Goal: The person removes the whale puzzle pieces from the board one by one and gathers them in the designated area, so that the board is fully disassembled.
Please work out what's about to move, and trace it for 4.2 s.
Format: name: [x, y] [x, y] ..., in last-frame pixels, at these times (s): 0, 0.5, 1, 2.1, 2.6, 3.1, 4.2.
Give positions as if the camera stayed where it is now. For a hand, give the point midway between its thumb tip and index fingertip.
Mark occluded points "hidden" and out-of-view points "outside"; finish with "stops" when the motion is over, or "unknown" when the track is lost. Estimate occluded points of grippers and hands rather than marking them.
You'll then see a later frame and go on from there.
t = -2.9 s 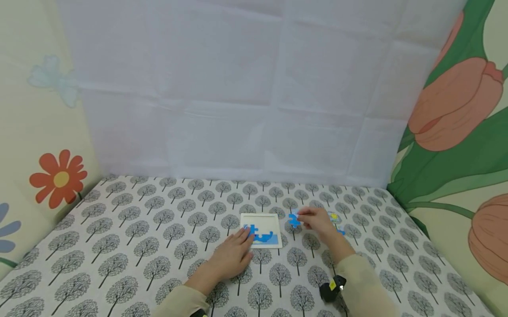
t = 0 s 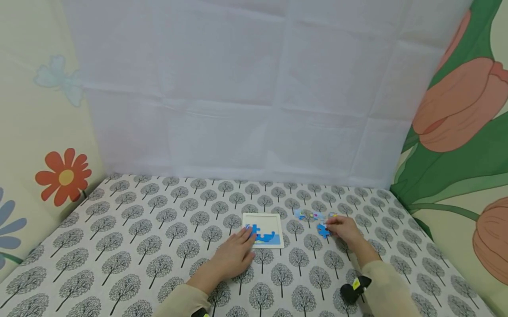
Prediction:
right hand: [309, 223] [309, 222] [310, 221] [303, 212] [284, 210] [258, 212] [241, 221]

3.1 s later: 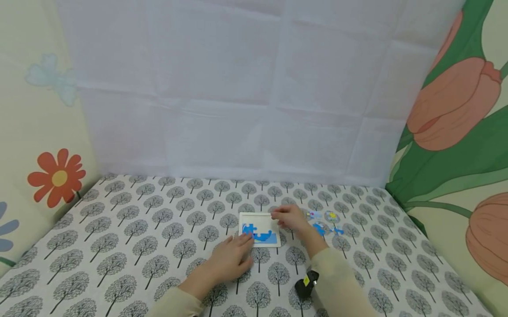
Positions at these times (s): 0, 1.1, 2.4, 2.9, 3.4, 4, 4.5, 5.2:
right hand: [255, 211] [237, 221] stops

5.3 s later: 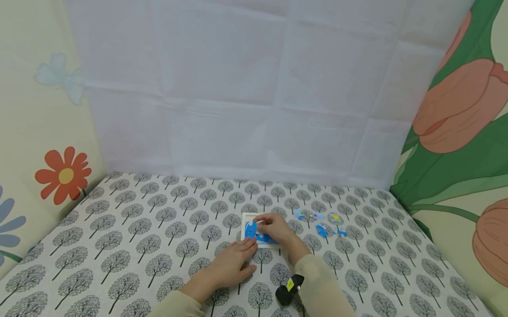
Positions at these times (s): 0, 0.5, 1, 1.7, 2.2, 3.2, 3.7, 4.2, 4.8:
two-tone blue edge puzzle piece: [252, 228] [252, 225] [252, 222] [273, 216] [288, 213] [302, 220] [302, 224] stops
right hand: [239, 221] [241, 219] [241, 216] [262, 211] [276, 209] [288, 215] [289, 219] stops

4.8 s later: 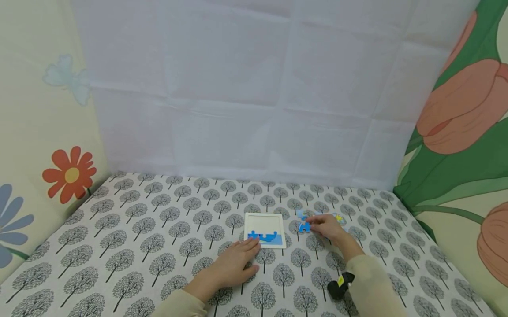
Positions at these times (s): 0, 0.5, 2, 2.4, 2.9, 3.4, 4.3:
right hand: [291, 221] [292, 221] [276, 218] [267, 223] [262, 230] stops

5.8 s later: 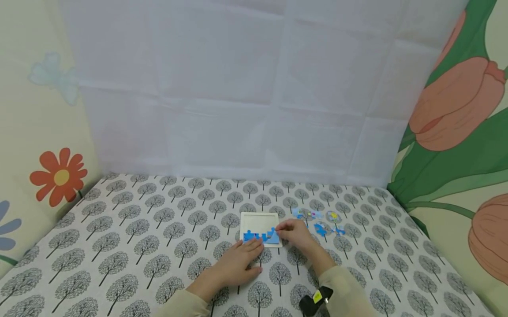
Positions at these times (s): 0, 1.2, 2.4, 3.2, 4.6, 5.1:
two-tone blue corner puzzle piece: [272, 237] [287, 228] [319, 230] [337, 234] [345, 244] [345, 245]
right hand: [260, 229] [274, 221] [305, 223] [322, 227] [328, 236] [329, 237]

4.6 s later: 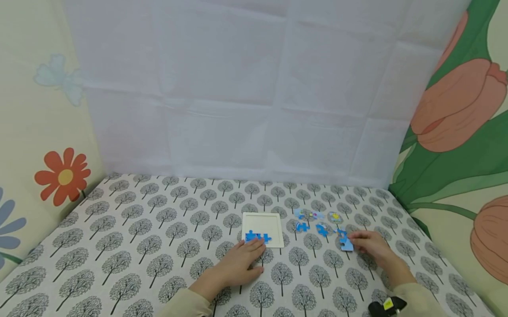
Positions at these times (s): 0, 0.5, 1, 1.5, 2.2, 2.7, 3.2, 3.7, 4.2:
right hand: [330, 236] [330, 237] [330, 237] [329, 237] [329, 236] [330, 236] [329, 235] [326, 225] [303, 215]

